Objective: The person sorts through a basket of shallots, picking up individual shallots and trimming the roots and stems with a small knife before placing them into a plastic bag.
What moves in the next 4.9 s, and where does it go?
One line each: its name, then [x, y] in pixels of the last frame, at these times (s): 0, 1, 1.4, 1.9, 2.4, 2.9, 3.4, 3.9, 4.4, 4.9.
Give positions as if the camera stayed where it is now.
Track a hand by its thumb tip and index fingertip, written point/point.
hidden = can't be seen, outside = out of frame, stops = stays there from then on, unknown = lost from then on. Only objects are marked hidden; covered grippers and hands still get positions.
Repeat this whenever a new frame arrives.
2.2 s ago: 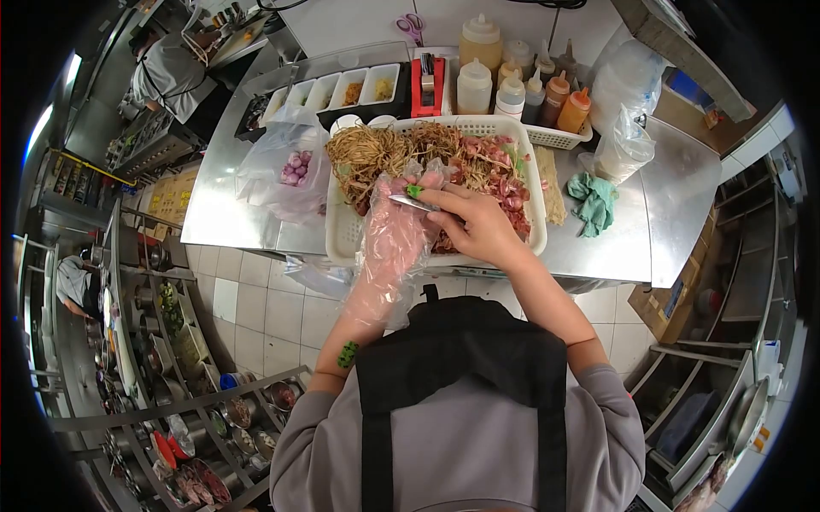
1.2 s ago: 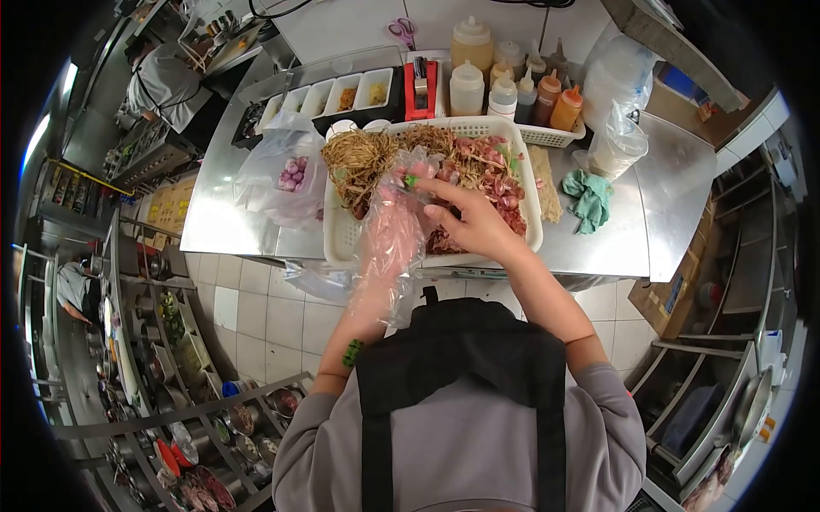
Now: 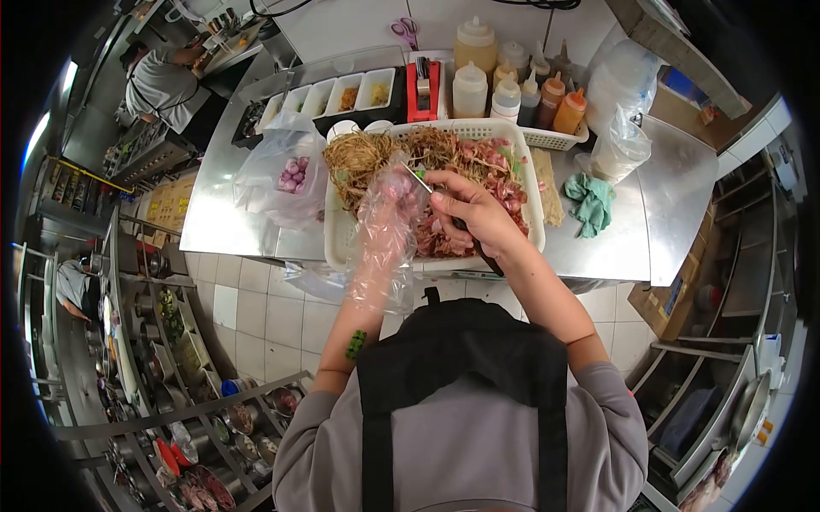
small paring knife: [430, 191] [450, 176] [435, 204] [422, 197] [427, 198] [429, 196] [431, 200] [440, 193] [442, 184] [448, 177]
pale purple shallot: [402, 187] [401, 188] [402, 186] [399, 190] [405, 188] [405, 191] [408, 188] [416, 193] [420, 184] [406, 186]
left hand: [387, 184]/[394, 168] [403, 200]/[392, 175] [406, 193]/[392, 175] [401, 194]/[391, 179] [415, 202]/[401, 178] [411, 201]/[401, 181] [414, 204]/[395, 171] [423, 207]/[407, 175] [418, 192]/[414, 171] [408, 196]/[400, 175]
right hand: [435, 196]/[422, 184] [451, 186]/[448, 164] [441, 214]/[435, 193] [434, 209]/[422, 185] [437, 212]/[424, 187] [433, 206]/[423, 187] [441, 214]/[430, 185] [445, 206]/[437, 186] [449, 195]/[443, 175] [453, 190]/[447, 169]

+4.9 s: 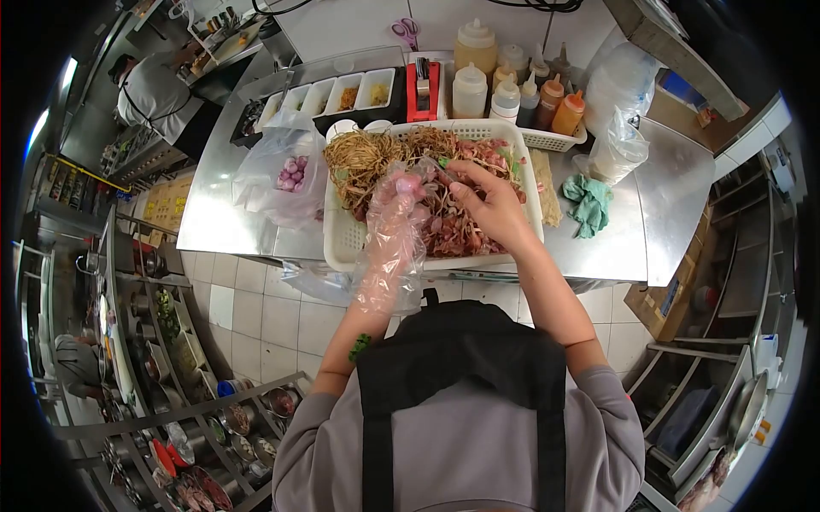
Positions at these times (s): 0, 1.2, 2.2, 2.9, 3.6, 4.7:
small paring knife: [448, 177] [437, 182] [427, 194] [430, 194] [448, 177] [433, 193]
right hand: [453, 189]/[447, 168] [444, 194]/[438, 171] [434, 207]/[428, 182] [431, 204]/[426, 188] [450, 186]/[447, 166] [439, 207]/[433, 184]

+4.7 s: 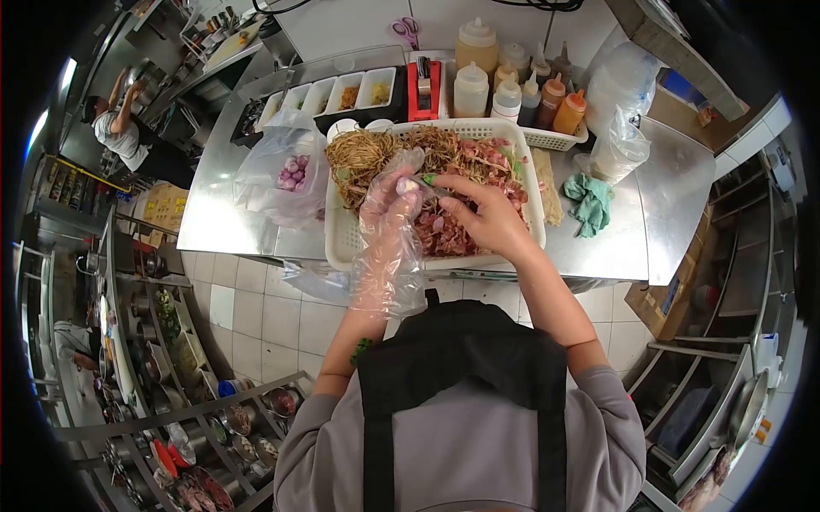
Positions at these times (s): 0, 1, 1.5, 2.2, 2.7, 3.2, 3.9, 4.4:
right hand: [442, 206]/[436, 184] [438, 202]/[429, 185] [449, 191]/[441, 171] [449, 188]/[442, 170] [443, 210]/[434, 182] [441, 207]/[432, 185] [442, 196]/[448, 181] [436, 209]/[432, 185]

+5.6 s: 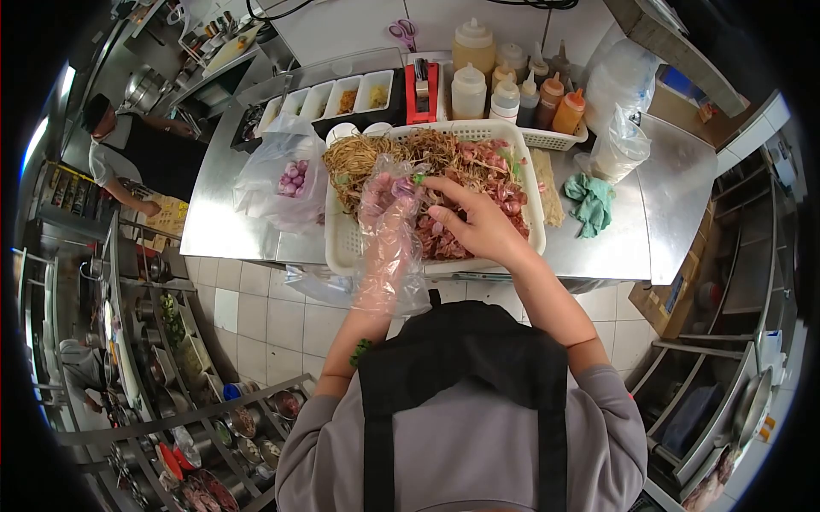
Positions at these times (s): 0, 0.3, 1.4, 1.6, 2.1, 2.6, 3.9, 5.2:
small paring knife: [425, 196] [422, 198] [454, 161] [474, 170] [518, 171] [524, 194] [448, 164] [448, 189]
pale purple shallot: [402, 188] [402, 189] [398, 191] [294, 180] hidden hidden hidden hidden
left hand: [406, 200]/[389, 176] [407, 201]/[387, 173] [379, 195]/[393, 178] [280, 194]/[288, 178] [312, 159]/[300, 149] [484, 230]/[492, 220] [394, 182]/[426, 171] [431, 204]/[434, 182]
right hand: [433, 213]/[424, 182] [430, 212]/[421, 182] [462, 171]/[463, 152] [469, 185]/[474, 172] [511, 174]/[513, 175] [521, 197]/[525, 188] [470, 196]/[461, 168] [440, 199]/[439, 191]

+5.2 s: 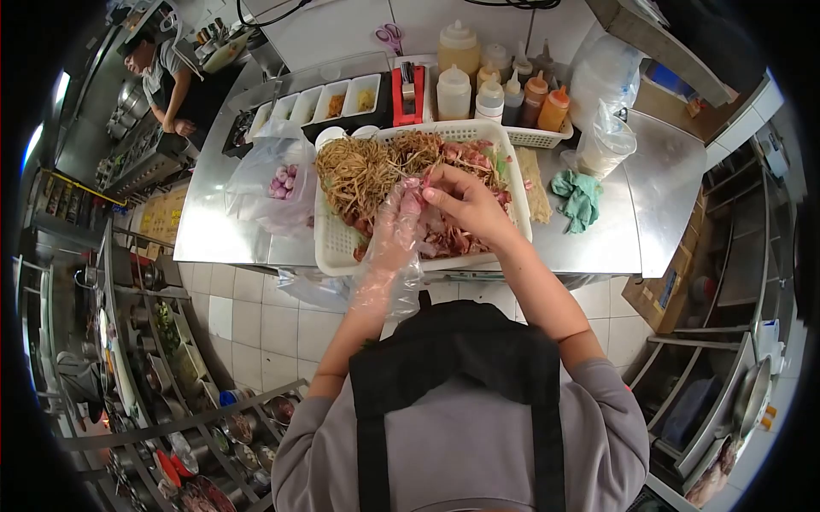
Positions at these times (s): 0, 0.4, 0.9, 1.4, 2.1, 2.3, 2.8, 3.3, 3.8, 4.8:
small paring knife: [432, 187] [429, 186] [426, 196] [420, 203] [424, 196] [426, 193] [423, 187] [434, 172] [420, 186] [421, 185]
left hand: [416, 201]/[419, 181] [409, 192]/[410, 180] [412, 198]/[414, 185] [406, 202]/[414, 189] [414, 205]/[417, 189] [420, 205]/[423, 191] [419, 197]/[416, 178] [411, 199]/[413, 184] [394, 193]/[395, 174] [386, 189]/[393, 177]
right hand: [424, 196]/[424, 188] [427, 194]/[427, 190] [433, 208]/[428, 180] [433, 213]/[426, 186] [424, 206]/[428, 191] [425, 198]/[432, 190] [424, 193]/[433, 192] [434, 182]/[441, 181] [430, 197]/[426, 175] [427, 197]/[424, 181]

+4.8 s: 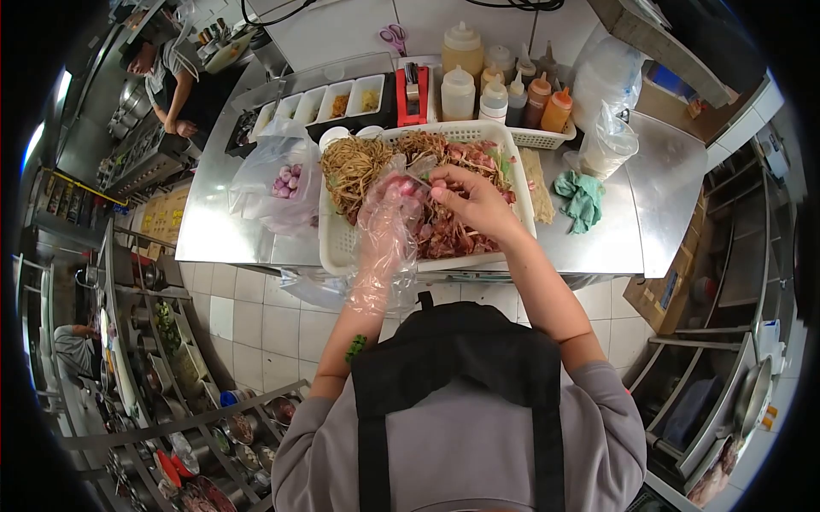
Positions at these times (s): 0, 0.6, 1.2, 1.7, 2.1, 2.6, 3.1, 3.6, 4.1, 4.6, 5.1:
small paring knife: [427, 184] [418, 195] [441, 175] [411, 190] [438, 171] [412, 187] [415, 192] [425, 185] [432, 179] [418, 193] [422, 189]
left hand: [392, 188]/[399, 176] [408, 196]/[412, 183] [406, 189]/[405, 173] [400, 190]/[397, 174] [405, 191]/[401, 174] [396, 185]/[401, 168] [401, 192]/[397, 172] [410, 200]/[404, 174] [395, 191]/[393, 173] [394, 193]/[391, 173] [402, 193]/[398, 176]
right hand: [433, 196]/[430, 180] [429, 204]/[422, 185] [445, 184]/[441, 167] [424, 201]/[415, 181] [444, 181]/[439, 164] [425, 196]/[416, 178] [433, 205]/[419, 182] [432, 191]/[421, 177] [440, 188]/[435, 172] [428, 210]/[421, 181] [427, 200]/[418, 180]

